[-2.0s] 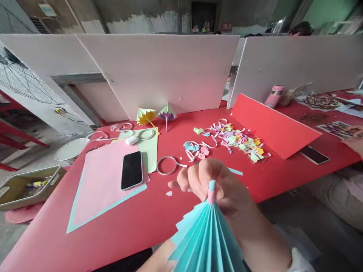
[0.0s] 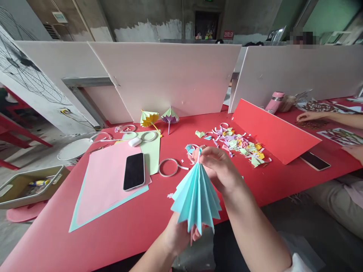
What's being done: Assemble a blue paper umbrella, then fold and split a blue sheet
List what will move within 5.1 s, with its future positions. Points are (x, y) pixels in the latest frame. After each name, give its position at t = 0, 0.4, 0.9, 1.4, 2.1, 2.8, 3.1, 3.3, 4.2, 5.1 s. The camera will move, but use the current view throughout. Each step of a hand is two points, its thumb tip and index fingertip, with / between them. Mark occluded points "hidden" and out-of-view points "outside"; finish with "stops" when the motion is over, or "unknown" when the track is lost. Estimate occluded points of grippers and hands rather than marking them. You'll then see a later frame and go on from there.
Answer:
blue and pink paper umbrella: (197, 196) (193, 179) (196, 177) (194, 170) (194, 169) (189, 161) (146, 150) (132, 150) (128, 156) (112, 159)
left hand: (197, 201)/(205, 220) (191, 198)/(192, 213) (191, 193)/(193, 207) (190, 189)/(198, 193) (188, 188)/(195, 195) (185, 186)/(192, 186) (158, 173)/(163, 171) (145, 173)/(151, 170) (137, 171)/(147, 167) (120, 173)/(128, 170)
right hand: (200, 159)/(203, 158) (207, 143)/(200, 146) (206, 143)/(200, 149) (200, 145)/(198, 147) (199, 145)/(198, 147) (196, 144)/(190, 146) (174, 169)/(172, 179) (153, 199)/(157, 206) (148, 202)/(152, 211) (137, 219)/(142, 232)

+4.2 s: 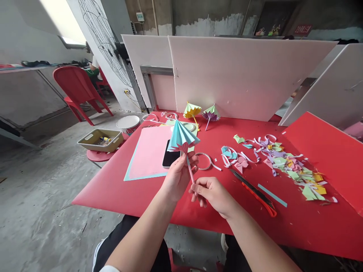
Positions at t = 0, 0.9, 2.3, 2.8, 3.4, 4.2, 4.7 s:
blue and pink paper umbrella: (183, 138) (174, 137) (173, 139) (172, 139) (168, 139) (176, 136) (167, 155)
left hand: (187, 153)/(193, 153) (177, 150)/(182, 150) (176, 153)/(181, 154) (178, 152)/(181, 152) (173, 149)/(177, 150) (180, 155)/(186, 158) (136, 141)/(158, 137)
right hand: (192, 183)/(190, 193) (185, 193)/(184, 206) (191, 192)/(182, 201) (188, 192)/(183, 206) (184, 197)/(182, 213) (190, 190)/(182, 202) (203, 188)/(205, 199)

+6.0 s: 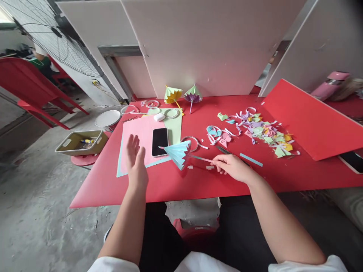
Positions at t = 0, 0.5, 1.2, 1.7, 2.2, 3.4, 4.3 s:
blue and pink paper umbrella: (180, 153) (186, 181) (165, 152) (162, 156) (159, 158) stops
narrow blue paper strip: (251, 159) (251, 159) (246, 158) (247, 156) (194, 177) (203, 159) (204, 160)
left hand: (143, 146)/(132, 134) (175, 183)/(181, 160) (168, 161)/(149, 141) (161, 166)/(146, 149) (154, 170)/(142, 152) (195, 159)/(201, 157) (200, 150)/(202, 150)
right hand: (214, 161)/(212, 167) (227, 180)/(224, 187) (251, 161)/(250, 162) (252, 162)/(245, 155) (199, 173)/(195, 173) (216, 161)/(206, 164) (207, 146)/(204, 141)

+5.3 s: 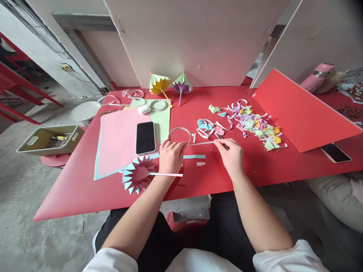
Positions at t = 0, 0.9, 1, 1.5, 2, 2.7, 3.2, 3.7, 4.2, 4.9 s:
blue and pink paper umbrella: (140, 175) (131, 151) (137, 112) (158, 111) stops
thin roll of double-sided tape: (179, 137) (179, 138) (184, 142) (173, 146) (164, 140) (169, 141) stops
strip of white tape: hidden hidden hidden hidden hidden hidden hidden hidden (203, 138) (198, 146)
left hand: (186, 145)/(187, 146) (187, 151)/(193, 155) (184, 152)/(191, 153) (170, 158)/(179, 156) (165, 151)/(170, 150) (173, 152)/(176, 151) (174, 152)/(175, 151) (174, 152)/(176, 152) (169, 147)/(173, 147) (188, 153)/(187, 157)
right hand: (216, 142)/(214, 141) (168, 140)/(164, 144) (174, 118)/(172, 120) (176, 115)/(177, 118) (173, 130)/(168, 127) (178, 151)/(173, 144) (181, 149)/(177, 143) (180, 151)/(179, 153) (210, 129)/(206, 130) (214, 132)/(211, 131)

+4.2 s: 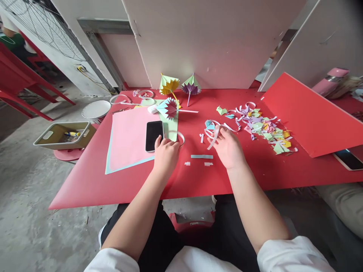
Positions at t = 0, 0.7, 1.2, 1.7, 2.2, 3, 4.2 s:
strip of white tape: (214, 138) (208, 145) (206, 149) (208, 153) stops
left hand: (178, 145)/(182, 146) (198, 151)/(197, 155) (196, 150)/(197, 152) (198, 150)/(202, 145) (198, 152)/(199, 149) (197, 153)/(198, 152) (196, 154)/(198, 157)
right hand: (221, 128)/(216, 129) (225, 132)/(221, 131) (217, 146)/(217, 148) (220, 151)/(220, 156) (218, 154)/(219, 158) stops

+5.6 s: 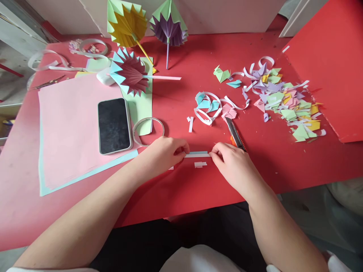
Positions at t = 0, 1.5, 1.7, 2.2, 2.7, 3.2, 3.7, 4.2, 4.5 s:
strip of white tape: (198, 153) (197, 153) (205, 153) (200, 153) stops
orange and black utility knife: (235, 136) (235, 136) (235, 136) (235, 136) (237, 142) (227, 174) (197, 181) (195, 182) (191, 180)
left hand: (182, 153)/(186, 157) (186, 160)/(189, 151) (207, 182)/(204, 156) (207, 190)/(200, 156) (195, 191)/(183, 158) (172, 174)/(180, 159) (179, 177)/(184, 161) stops
right hand: (215, 153)/(215, 158) (213, 152)/(216, 155) (213, 152)/(216, 154) (207, 151)/(220, 151) (231, 145)/(236, 141) (222, 177)/(224, 161) (199, 187)/(202, 160) (196, 189)/(199, 161) (192, 189)/(193, 161)

